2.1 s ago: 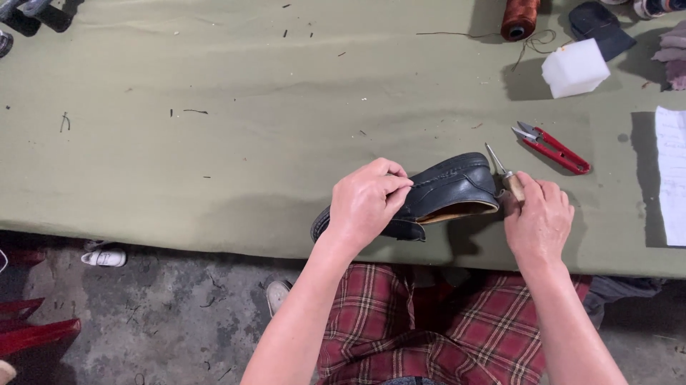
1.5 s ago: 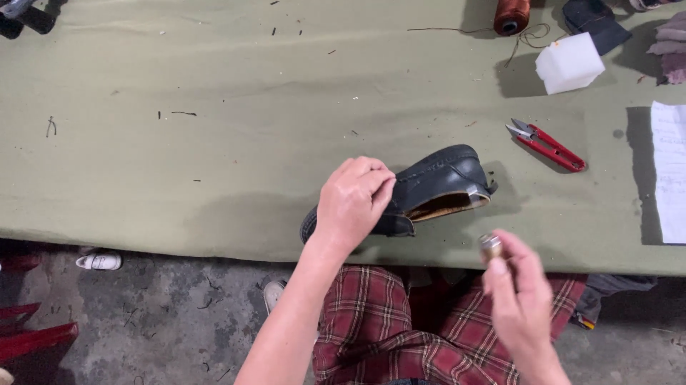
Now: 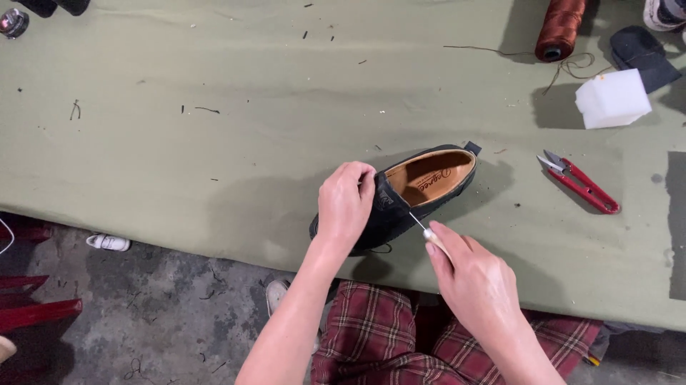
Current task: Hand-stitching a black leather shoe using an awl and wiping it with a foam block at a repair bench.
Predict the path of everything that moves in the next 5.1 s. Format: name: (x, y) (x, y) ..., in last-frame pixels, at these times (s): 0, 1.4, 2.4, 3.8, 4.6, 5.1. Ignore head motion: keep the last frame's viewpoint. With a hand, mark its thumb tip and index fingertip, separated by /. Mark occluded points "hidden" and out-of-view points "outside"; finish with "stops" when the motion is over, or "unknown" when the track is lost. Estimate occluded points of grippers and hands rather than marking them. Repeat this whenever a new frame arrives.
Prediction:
wooden-handled awl: (432, 236) (467, 256) (477, 261) (548, 211) stops
white foam block: (612, 98) (612, 98) (612, 98) (603, 99) (455, 221) (475, 206)
left hand: (366, 176)/(371, 179) (401, 227)/(371, 177) (389, 212)/(373, 181) (395, 205)/(372, 174) (392, 206)/(371, 174) (385, 206)/(369, 174)
right hand: (433, 249)/(435, 227) (465, 268)/(467, 243) (477, 272)/(479, 246) (600, 108)/(637, 70) (459, 246)/(472, 221) (474, 226)/(505, 191)

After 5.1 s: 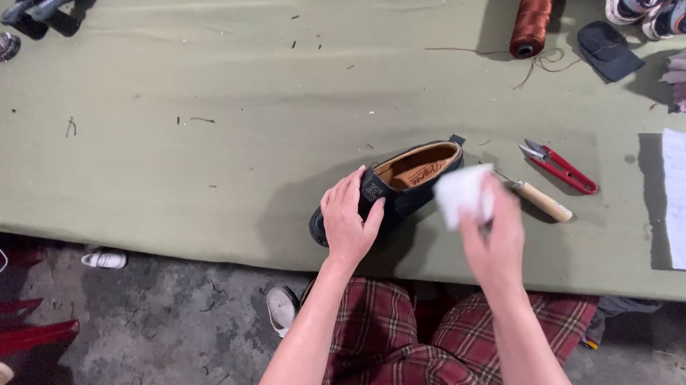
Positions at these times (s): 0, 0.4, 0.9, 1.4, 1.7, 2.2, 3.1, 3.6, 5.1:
black leather shoe: (391, 190) (389, 195) (401, 196) (407, 172) (404, 171) (391, 174) (396, 165) (400, 171) (369, 213)
white foam block: (464, 195) (450, 216) (516, 166) (458, 221) (450, 226) (435, 212) (432, 199) (507, 271) (372, 183)
left hand: (380, 199)/(362, 171) (376, 200)/(360, 168) (391, 193)/(395, 182) (377, 174)/(399, 168) (388, 212)/(389, 190) (402, 201)/(407, 198) (408, 195)/(413, 178) (399, 181)/(400, 160) (395, 247)/(396, 254)
right hand: (465, 213)/(490, 177) (456, 236)/(467, 197) (514, 188)/(554, 136) (458, 246)/(478, 198) (453, 245)/(472, 203) (447, 234)/(440, 190) (448, 227)/(421, 194) (518, 301)/(503, 260) (375, 202)/(361, 183)

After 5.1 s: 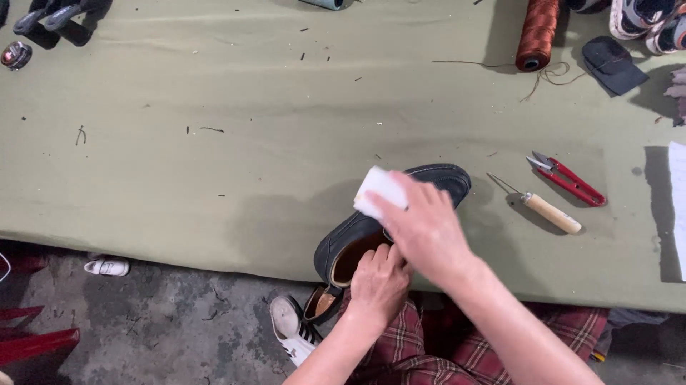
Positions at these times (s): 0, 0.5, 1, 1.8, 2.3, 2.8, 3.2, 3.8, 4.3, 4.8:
black leather shoe: (375, 222) (371, 231) (386, 216) (384, 212) (387, 210) (396, 199) (393, 206) (412, 199) (422, 201) (419, 202)
white foam block: (381, 194) (383, 206) (437, 246) (425, 191) (457, 170) (495, 186) (409, 132) (429, 142) (495, 202) (507, 208)
left hand: (401, 256)/(402, 263) (397, 266)/(407, 262) (399, 251)/(394, 258) (392, 243)/(391, 251) (394, 245)/(390, 251) (389, 191)/(392, 208) (381, 193)/(390, 206) (420, 220)/(424, 210) (445, 229)/(447, 213) (420, 255)/(418, 252)
right hand: (383, 212)/(368, 193) (402, 223)/(368, 210) (447, 260)/(440, 228) (430, 209)/(442, 179) (472, 189)/(468, 161) (502, 202)/(511, 167) (427, 153)/(420, 118) (437, 161)/(443, 114) (512, 214)/(503, 180) (525, 223)/(520, 187)

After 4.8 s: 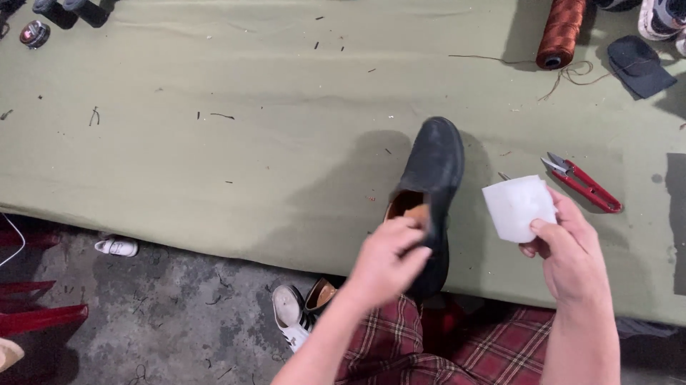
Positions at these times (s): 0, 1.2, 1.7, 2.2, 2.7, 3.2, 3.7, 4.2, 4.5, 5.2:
black leather shoe: (429, 198) (402, 210) (399, 209) (393, 213) (398, 223) (400, 205) (395, 209) (403, 208) (411, 212) (428, 213)
wooden-handled awl: (505, 178) (505, 178) (505, 178) (505, 178) (505, 178) (505, 178) (505, 178) (505, 178) (505, 178) (560, 221)
white foam block: (519, 209) (409, 133) (378, 224) (415, 160) (393, 203) (430, 176) (485, 175) (498, 155) (480, 170) (480, 170)
left hand: (427, 251)/(425, 249) (380, 245)/(385, 239) (373, 236)/(374, 233) (366, 238)/(370, 232) (377, 244)/(385, 233) (393, 247)/(399, 234) (394, 244)/(399, 236) (403, 233)/(409, 220) (419, 232)/(420, 228) (463, 233)/(453, 227)
right hand: (537, 224)/(534, 188) (437, 140)/(438, 99) (413, 223)/(398, 186) (430, 175)/(438, 132) (427, 206)/(416, 162) (449, 187)/(454, 149) (499, 192)/(512, 155) (524, 180)/(523, 148) (536, 202)/(544, 173) (554, 242)/(544, 227)

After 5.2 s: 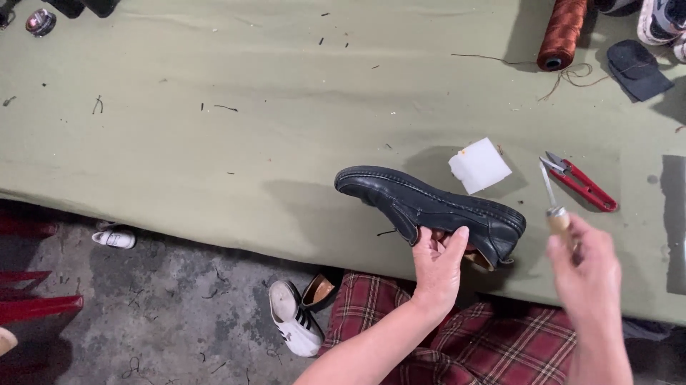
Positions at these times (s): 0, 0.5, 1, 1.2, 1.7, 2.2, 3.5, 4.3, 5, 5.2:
black leather shoe: (429, 209) (428, 211) (440, 217) (435, 213) (431, 212) (429, 214) (428, 189) (433, 180) stops
wooden-handled awl: (560, 219) (493, 276) (503, 279) (512, 272) (471, 288) (454, 275) (457, 220) hidden hidden hidden
left hand: (463, 229)/(454, 223) (464, 240)/(461, 245) (444, 255)/(434, 213) (437, 241)/(424, 190) (438, 243)/(420, 193) (413, 257)/(416, 193) (405, 186)/(408, 179) (405, 177)/(402, 182) (413, 166)/(409, 163) (405, 172)/(400, 186)
right hand: (553, 240)/(543, 226) (480, 259)/(493, 276) (482, 254)/(496, 278) (486, 247)/(501, 274) (465, 299)/(467, 282) (452, 283)/(444, 278) (447, 235)/(444, 212) (443, 231)/(442, 207) (457, 222)/(445, 204) (448, 235)/(443, 204)

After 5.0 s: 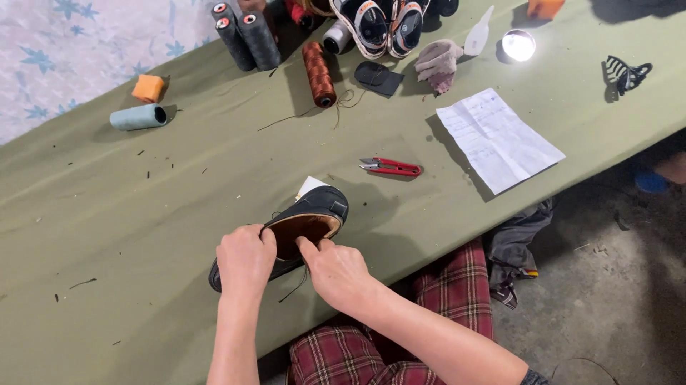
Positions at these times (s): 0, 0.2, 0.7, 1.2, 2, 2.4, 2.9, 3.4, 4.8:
black leather shoe: (287, 233) (286, 237) (282, 237) (281, 240) (282, 241) (274, 244) (266, 252) (271, 265) (286, 239)
wooden-handled awl: hidden hidden (303, 250) (300, 243) (309, 249) (310, 256) (315, 272) (327, 283) (299, 247)
left hand: (263, 234)/(264, 231) (257, 243)/(260, 256) (260, 239)/(261, 234) (251, 235)/(250, 242) (254, 234)/(265, 228) (243, 241)/(252, 231) (244, 265)/(249, 258) (263, 281)/(262, 277) (264, 234)/(270, 224)
right hand: (318, 254)/(304, 246) (322, 268)/(305, 246) (313, 257)/(304, 243) (306, 253)/(301, 240) (312, 260)/(307, 239) (316, 268)/(308, 246) (320, 283)/(310, 260) (329, 295)/(321, 270) (301, 255)/(294, 242)

